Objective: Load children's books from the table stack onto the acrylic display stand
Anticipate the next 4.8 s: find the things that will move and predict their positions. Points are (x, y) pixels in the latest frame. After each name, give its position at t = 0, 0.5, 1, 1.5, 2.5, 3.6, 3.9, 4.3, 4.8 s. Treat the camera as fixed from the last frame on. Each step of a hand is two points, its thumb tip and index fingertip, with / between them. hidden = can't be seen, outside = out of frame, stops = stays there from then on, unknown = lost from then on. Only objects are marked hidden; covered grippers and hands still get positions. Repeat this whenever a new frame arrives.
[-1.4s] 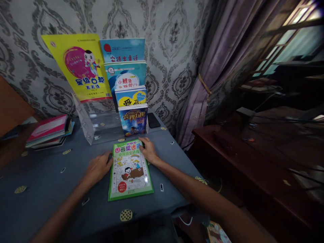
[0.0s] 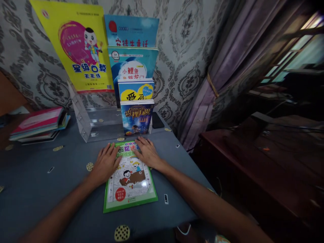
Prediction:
left hand: (120, 156)/(120, 148) (120, 156)/(120, 148) (119, 156)/(120, 148) (137, 177)/(143, 166) (142, 210)/(154, 189) (154, 204)/(151, 183) (154, 201)/(152, 184) (149, 197)/(153, 186) (148, 195)/(152, 188)
right hand: (133, 149)/(134, 140) (136, 148)/(136, 139) (138, 146)/(138, 139) stops

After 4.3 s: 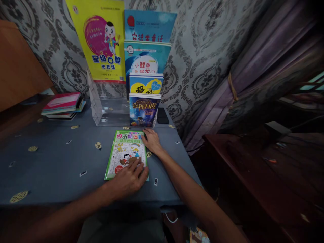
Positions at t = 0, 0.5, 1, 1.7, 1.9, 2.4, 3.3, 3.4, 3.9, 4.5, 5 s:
green children's picture book: (128, 154) (128, 154) (129, 154) (127, 155) (123, 156) (118, 154) stops
left hand: (142, 176)/(147, 169) (142, 174)/(146, 170) (132, 160)/(134, 152) (125, 154)/(128, 147) (119, 153)/(124, 146) (110, 145)/(114, 140) (141, 148)/(138, 143) (141, 147)/(138, 142) (141, 145)/(138, 142) (141, 146)/(138, 142) (142, 148)/(139, 142)
right hand: (142, 136)/(142, 130) (142, 135)/(142, 130) (142, 136)/(142, 131) (145, 135)/(141, 131) (146, 135)/(141, 132) (142, 137)/(138, 135) (145, 133)/(143, 133) (145, 134)/(143, 134) (145, 133)/(143, 134) (146, 132)/(144, 133) (144, 136)/(146, 142)

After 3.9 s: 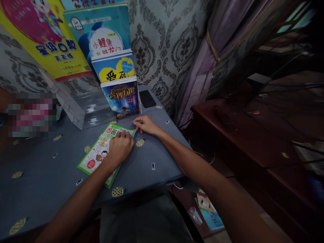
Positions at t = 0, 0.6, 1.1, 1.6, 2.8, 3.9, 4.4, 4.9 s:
green children's picture book: (107, 152) (107, 152) (108, 152) (107, 154) (99, 151) stops
left hand: (131, 137)/(128, 134) (131, 138)/(128, 134) (133, 140)/(129, 134) (119, 171)/(122, 151) (117, 173)/(119, 163) (114, 171)/(120, 164) stops
right hand: (133, 123)/(131, 125) (133, 122)/(131, 124) (131, 126)/(135, 132) (129, 134)/(130, 136) (119, 149)/(114, 143) (118, 157)/(116, 150) (119, 157)/(115, 151) (117, 165)/(114, 148)

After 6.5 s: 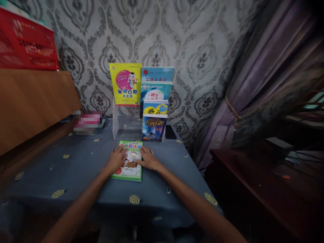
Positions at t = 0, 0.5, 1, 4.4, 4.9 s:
green children's picture book: (128, 160) (129, 161) (129, 161) (129, 152) (129, 152)
left hand: (125, 155)/(127, 150) (123, 154)/(126, 149) (124, 154)/(126, 149) (113, 82)/(119, 86) (114, 77)/(118, 82)
right hand: (134, 160)/(139, 149) (135, 156)/(140, 146) (133, 180)/(133, 160) unknown

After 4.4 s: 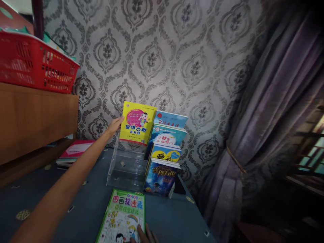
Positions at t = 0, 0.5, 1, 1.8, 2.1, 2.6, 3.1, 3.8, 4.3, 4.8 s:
green children's picture book: (123, 219) (123, 219) (123, 219) (123, 219) (123, 219) (123, 219) (123, 219) (123, 219) (123, 219) (118, 233)

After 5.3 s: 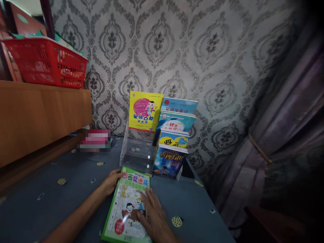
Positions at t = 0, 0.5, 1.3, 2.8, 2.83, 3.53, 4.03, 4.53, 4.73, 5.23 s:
green children's picture book: (130, 204) (130, 200) (135, 183) (136, 168) (137, 166) (145, 122) (142, 124) stops
left hand: (127, 172)/(126, 171) (126, 168)/(128, 169) (128, 191)/(130, 184) (119, 168)/(121, 167) (119, 165)/(122, 164) (131, 123)/(130, 122) (131, 126)/(129, 123) stops
right hand: (139, 213)/(139, 193) (142, 191)/(144, 179) (146, 192)/(144, 185) (152, 171)/(148, 170) (152, 169)/(149, 168) unknown

